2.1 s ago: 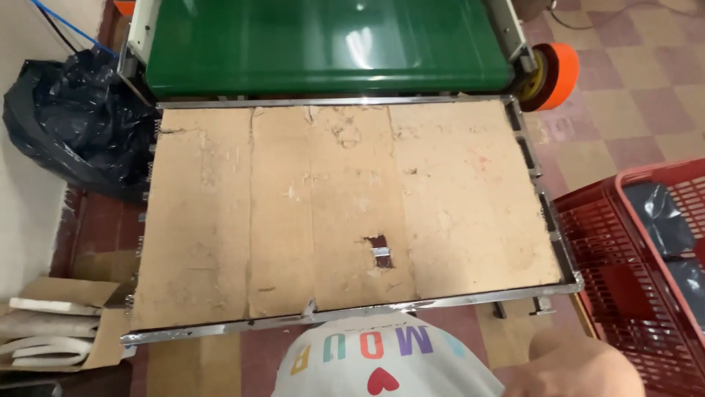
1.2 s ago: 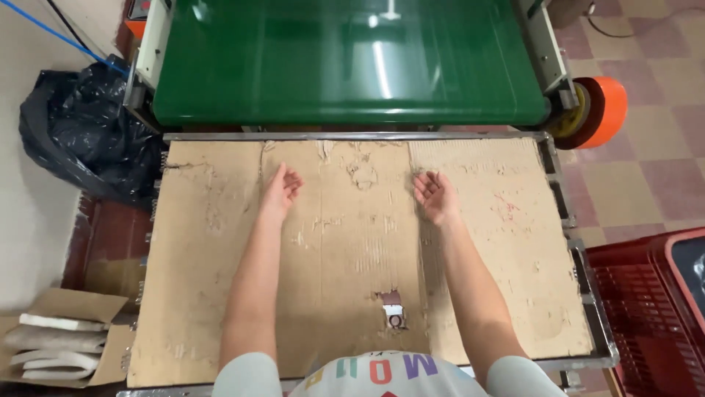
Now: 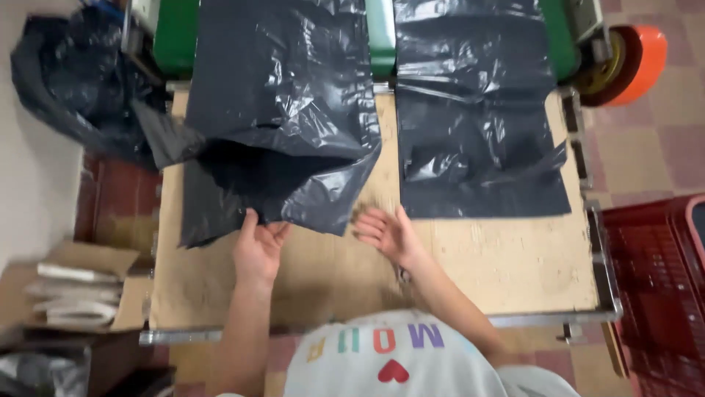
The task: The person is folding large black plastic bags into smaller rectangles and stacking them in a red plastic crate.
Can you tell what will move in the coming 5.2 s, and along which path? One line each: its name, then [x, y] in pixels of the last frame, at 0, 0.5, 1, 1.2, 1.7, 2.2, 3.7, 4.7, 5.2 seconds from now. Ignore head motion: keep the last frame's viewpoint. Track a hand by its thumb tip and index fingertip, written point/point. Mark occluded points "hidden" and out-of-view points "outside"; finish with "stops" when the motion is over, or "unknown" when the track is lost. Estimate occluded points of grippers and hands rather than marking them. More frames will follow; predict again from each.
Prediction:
black plastic bags: [281, 116] [295, 180] [291, 185] [290, 190] [290, 199] [294, 202] [306, 177] [299, 217] [308, 224]
left hand: [249, 208]/[263, 212] [270, 259]/[264, 254] [322, 242]/[305, 218] [335, 269]/[321, 243] [344, 288]/[325, 254] [332, 299]/[322, 269] [240, 166]/[209, 160] [262, 204]/[262, 199] [268, 203]/[243, 191]
right hand: [402, 202]/[373, 207] [380, 233]/[391, 213] [363, 225]/[376, 216] [363, 233]/[380, 225] [365, 239]/[374, 240] [385, 228]/[388, 222] [355, 104]/[369, 96] [378, 207]/[381, 202] [366, 202]/[357, 199]

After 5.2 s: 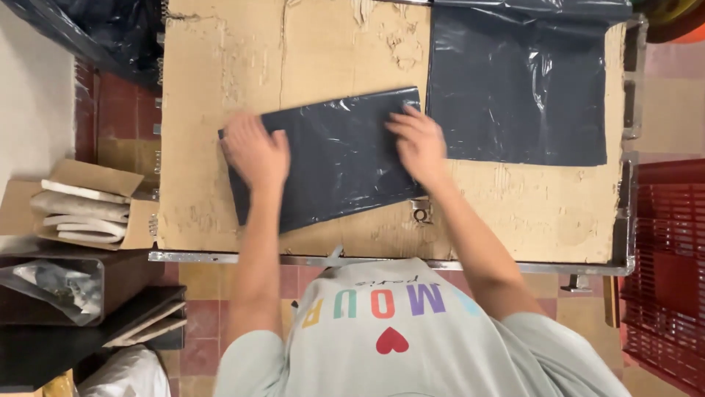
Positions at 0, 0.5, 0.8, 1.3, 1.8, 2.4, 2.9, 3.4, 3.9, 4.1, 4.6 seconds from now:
black plastic bags: [327, 158] [326, 160] [331, 159] [355, 186] [312, 173] stops
black plastic bags: [518, 75] [518, 75] [518, 75] [518, 75] [518, 75] [491, 43] [509, 100] [494, 177] [450, 148] [450, 148] [456, 154]
left hand: [282, 134]/[255, 118] [302, 199]/[271, 167] [300, 229]/[293, 214] [316, 179]/[322, 184] [278, 155]/[261, 147] [482, 177]/[477, 132] [459, 200]/[453, 190] [458, 100]/[453, 103] [429, 80]/[414, 74] [433, 78]/[421, 74] [500, 106]/[502, 115]
right hand: [390, 139]/[381, 135] [375, 136]/[382, 105] [326, 224]/[326, 182] [362, 241]/[366, 227] [458, 189]/[456, 183] [578, 125]/[612, 111] [676, 226]/[678, 199] outside [579, 81]/[587, 82] [576, 75]/[599, 71] [594, 77]/[601, 70]

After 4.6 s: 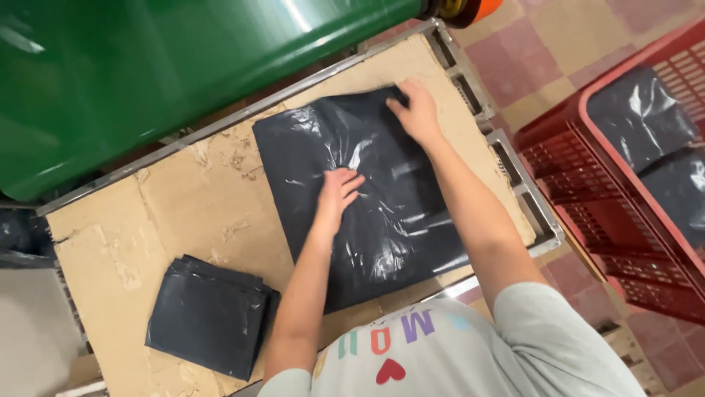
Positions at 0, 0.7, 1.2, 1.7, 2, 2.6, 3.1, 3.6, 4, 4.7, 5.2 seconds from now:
black plastic bags: [209, 315] [209, 315] [209, 315] [209, 315] [209, 315] [209, 315] [209, 315] [212, 353] [223, 300] [286, 300] [523, 273]
black plastic bags: [361, 196] [373, 240] [378, 236] [376, 241] [378, 234] [418, 244] [422, 253] [220, 312] [207, 310] [296, 301] [598, 284]
left hand: [332, 171]/[348, 168] [291, 229]/[293, 227] [353, 312]/[349, 307] [351, 310]/[348, 299] [348, 315]/[335, 303] [363, 224]/[358, 235] [383, 236]/[371, 227] [182, 313]/[158, 317] [171, 287]/[149, 289] [291, 311]/[283, 304] [571, 282]/[589, 269]
right hand: [395, 105]/[398, 96] [467, 259]/[453, 251] [370, 303]/[360, 274] [362, 308]/[357, 279] [358, 322]/[355, 281] [441, 277]/[433, 276] [433, 278]/[433, 272] [284, 302]/[289, 281] [247, 313]/[252, 299] [321, 305]/[321, 279] [580, 287]/[589, 280]

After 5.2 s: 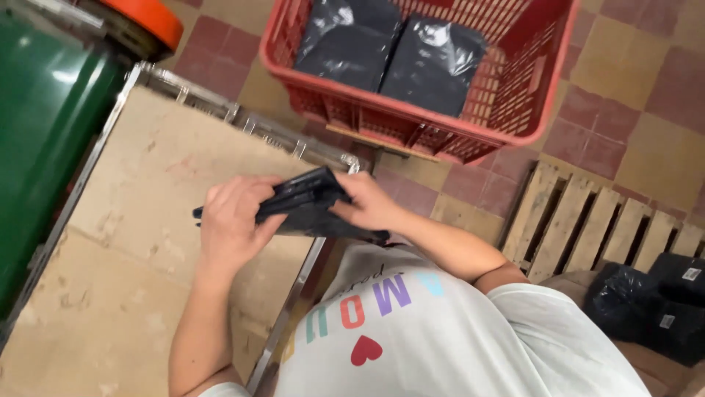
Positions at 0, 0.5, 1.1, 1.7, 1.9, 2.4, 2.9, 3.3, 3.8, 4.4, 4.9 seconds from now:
black plastic bags: [300, 218] [340, 38] [343, 51] hidden hidden hidden hidden hidden hidden hidden hidden
black plastic bags: [297, 201] [347, 4] [343, 28] [332, 30] stops
left hand: [284, 212]/[270, 198] [265, 189]/[260, 181] [271, 193]/[268, 190] [248, 254]/[245, 253] [239, 285]/[234, 284] [189, 392]/[190, 385] outside outside stops
right hand: [324, 202]/[323, 192] [380, 6]/outside [332, 46]/outside [323, 47]/[318, 2] [290, 16]/outside [186, 280]/[174, 264] [172, 322]/[157, 295] [176, 313]/[163, 287] [171, 305]/[166, 287] stops

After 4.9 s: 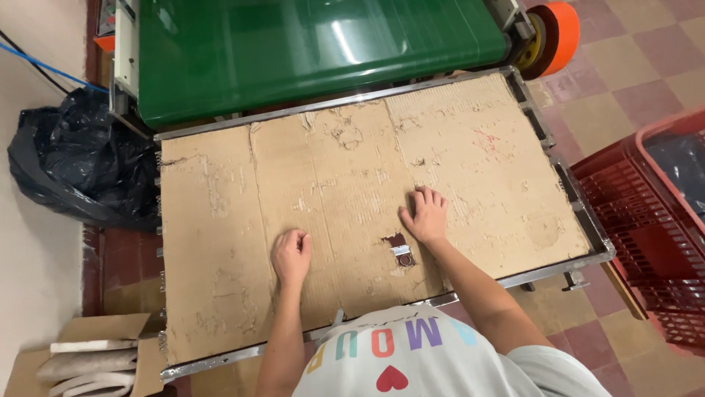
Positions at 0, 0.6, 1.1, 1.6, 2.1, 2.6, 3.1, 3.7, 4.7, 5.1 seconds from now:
black plastic bags: hidden hidden hidden hidden hidden hidden hidden outside [273, 182] [287, 212]
left hand: [306, 236]/[304, 238] [307, 237]/[304, 238] [306, 237]/[303, 238] [303, 234]/[300, 236] [303, 235]/[300, 237] [307, 215]/[303, 214] [300, 154]/[297, 156] [273, 111]/[284, 117] [301, 270]/[281, 273] [207, 300]/[206, 299]
right hand: [401, 208]/[410, 195] [402, 209]/[410, 194] [397, 204]/[403, 192] [483, 351]/[463, 331] [468, 342]/[472, 295] [417, 176]/[412, 171] [429, 137]/[416, 140] [420, 92]/[406, 100] [351, 174]/[326, 193] [363, 223]/[367, 216]

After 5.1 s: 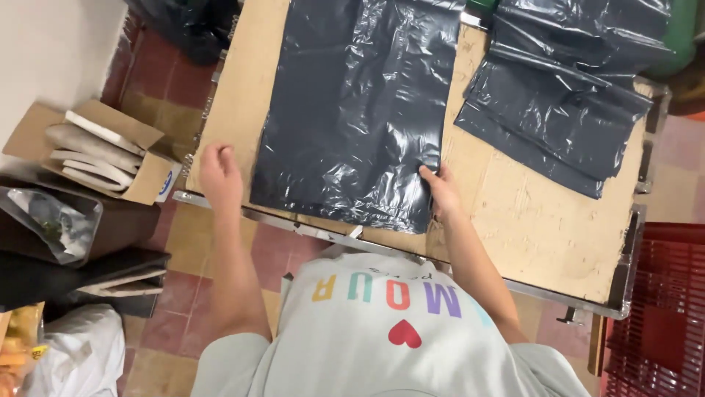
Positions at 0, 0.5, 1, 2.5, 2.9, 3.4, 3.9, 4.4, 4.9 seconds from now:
black plastic bags: [358, 110] [350, 117] [371, 149] [375, 89] [369, 100] [367, 105] [364, 149] [364, 162] [362, 164]
left hand: [240, 153]/[239, 151] [345, 230]/[339, 182] [258, 250]/[276, 226] [290, 167]/[271, 163] [378, 132]/[368, 99] [368, 95]/[365, 86] [274, 90]/[300, 102] [359, 129]/[349, 101] [310, 225]/[307, 189]
right hand: [418, 164]/[423, 159] [407, 164]/[441, 131] [459, 203]/[455, 178] [438, 185]/[455, 162] [411, 110]/[424, 81] [411, 51]/[421, 24] [423, 179]/[420, 174] [362, 155]/[369, 131] [388, 162]/[404, 133]

